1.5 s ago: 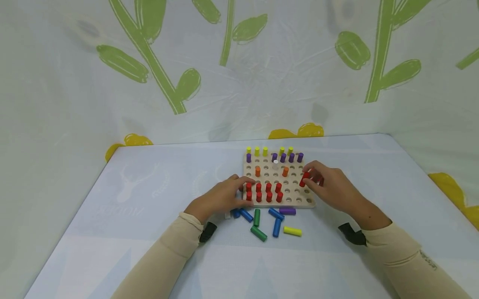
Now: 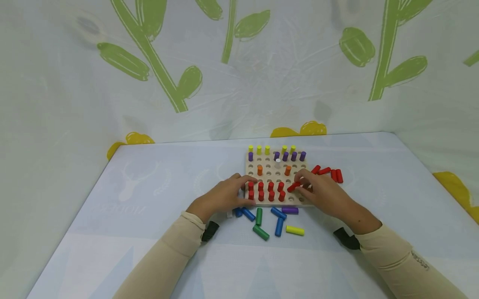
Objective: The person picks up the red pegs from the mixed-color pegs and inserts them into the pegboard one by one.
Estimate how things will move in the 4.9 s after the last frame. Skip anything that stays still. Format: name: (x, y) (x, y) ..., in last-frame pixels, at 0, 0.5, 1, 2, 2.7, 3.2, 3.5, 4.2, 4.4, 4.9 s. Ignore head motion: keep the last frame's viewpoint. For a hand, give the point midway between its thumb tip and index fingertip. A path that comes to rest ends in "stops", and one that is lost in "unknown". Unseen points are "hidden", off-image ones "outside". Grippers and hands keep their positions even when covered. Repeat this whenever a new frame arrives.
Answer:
right hand: (294, 189) (292, 190) (291, 190) (318, 168) (314, 171) (313, 171) (313, 170) (311, 166) stops

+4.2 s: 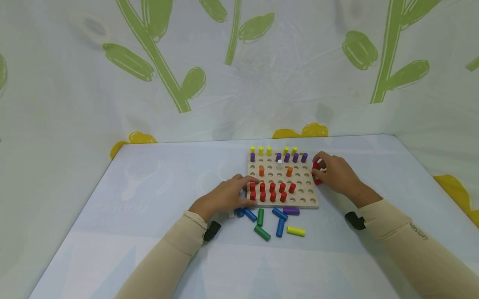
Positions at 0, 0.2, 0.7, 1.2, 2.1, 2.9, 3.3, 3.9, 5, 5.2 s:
red peg: (316, 167) (316, 167) (312, 171) (307, 177) (301, 183) (296, 193) (294, 195) stops
right hand: (313, 167) (313, 168) (311, 170) (305, 177) (300, 185) (294, 195) (293, 197) stops

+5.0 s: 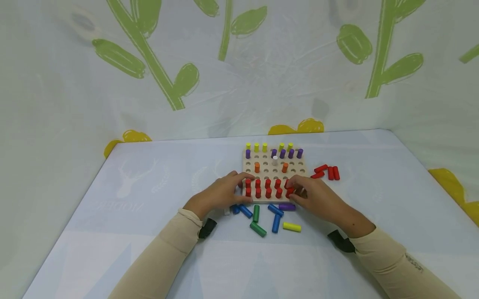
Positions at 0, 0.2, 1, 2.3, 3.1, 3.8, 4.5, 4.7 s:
right hand: (287, 196) (286, 197) (297, 184) (318, 177) (315, 180) (316, 184) (313, 175) (312, 175)

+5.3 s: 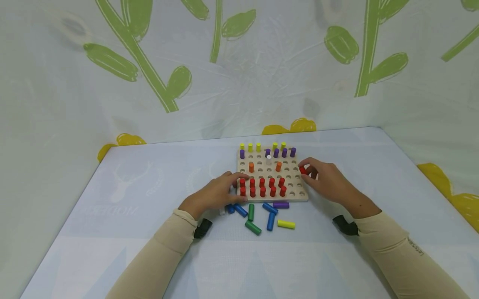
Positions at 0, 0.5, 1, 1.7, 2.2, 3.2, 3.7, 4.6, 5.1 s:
red peg: (304, 170) (299, 173) (294, 178) (293, 181) stops
right hand: (300, 174) (294, 177) (291, 181) (291, 185) (289, 184) (299, 173) (311, 169) stops

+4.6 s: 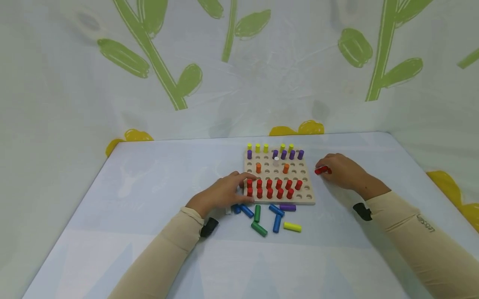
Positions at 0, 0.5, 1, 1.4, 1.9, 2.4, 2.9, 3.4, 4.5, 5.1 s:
red peg: (321, 170) (320, 171) (321, 175) (317, 182) (311, 187) (307, 184) (304, 187) (302, 192) stops
right hand: (319, 174) (317, 174) (319, 178) (315, 187) (308, 193) (304, 189) (304, 188) (302, 195) (301, 198) (299, 199)

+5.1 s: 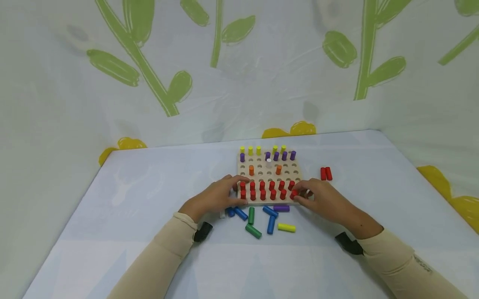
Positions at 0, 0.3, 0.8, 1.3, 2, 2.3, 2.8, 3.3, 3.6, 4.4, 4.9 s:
red peg: (329, 174) (329, 174) (329, 174) (329, 174) (329, 174) (329, 174) (327, 171) (329, 171) (332, 172) (322, 177) (311, 181)
right hand: (292, 199) (293, 192) (307, 180) (317, 174) (327, 172) (329, 171) (325, 172) (327, 173) (329, 175) (319, 180) (310, 184)

